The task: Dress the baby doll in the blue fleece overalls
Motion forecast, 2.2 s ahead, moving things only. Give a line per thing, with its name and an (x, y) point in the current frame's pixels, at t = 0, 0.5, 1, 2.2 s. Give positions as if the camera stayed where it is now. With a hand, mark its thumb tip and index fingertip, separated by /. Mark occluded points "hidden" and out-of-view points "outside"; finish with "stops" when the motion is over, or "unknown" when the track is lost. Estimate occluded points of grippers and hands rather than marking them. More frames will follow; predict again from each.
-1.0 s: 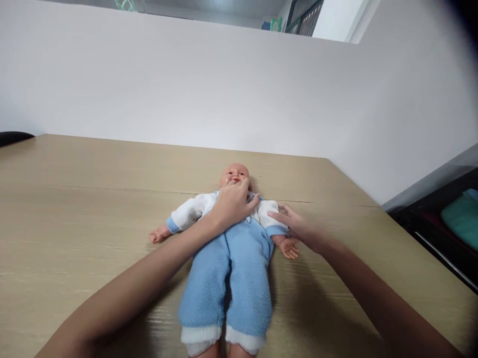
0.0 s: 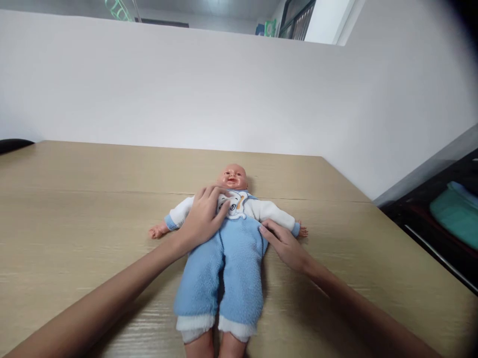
left hand: (229, 201)/(230, 198) (198, 215)/(197, 225) (196, 214)/(194, 219) (196, 206)/(198, 204)
right hand: (259, 229)/(262, 236) (253, 223)/(255, 225) (257, 219)/(259, 223) (277, 218)/(276, 207)

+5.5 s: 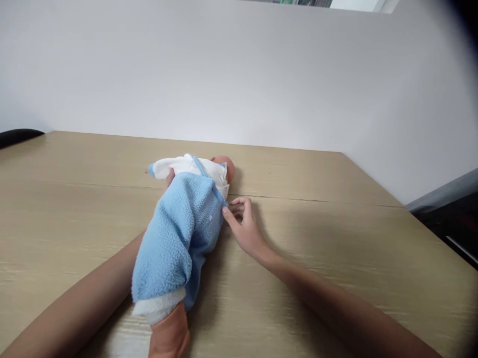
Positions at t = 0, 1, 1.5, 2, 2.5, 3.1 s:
baby doll in white shirt: hidden hidden hidden (221, 214) (234, 220) (243, 226)
blue fleece overalls: (183, 231) (171, 234) (190, 240) (212, 248) (224, 254) (238, 259)
right hand: (223, 209)/(229, 206) (231, 217)/(228, 213) (263, 225)/(258, 231) (271, 243)/(268, 247) (278, 237)/(278, 245) (303, 216)/(289, 221)

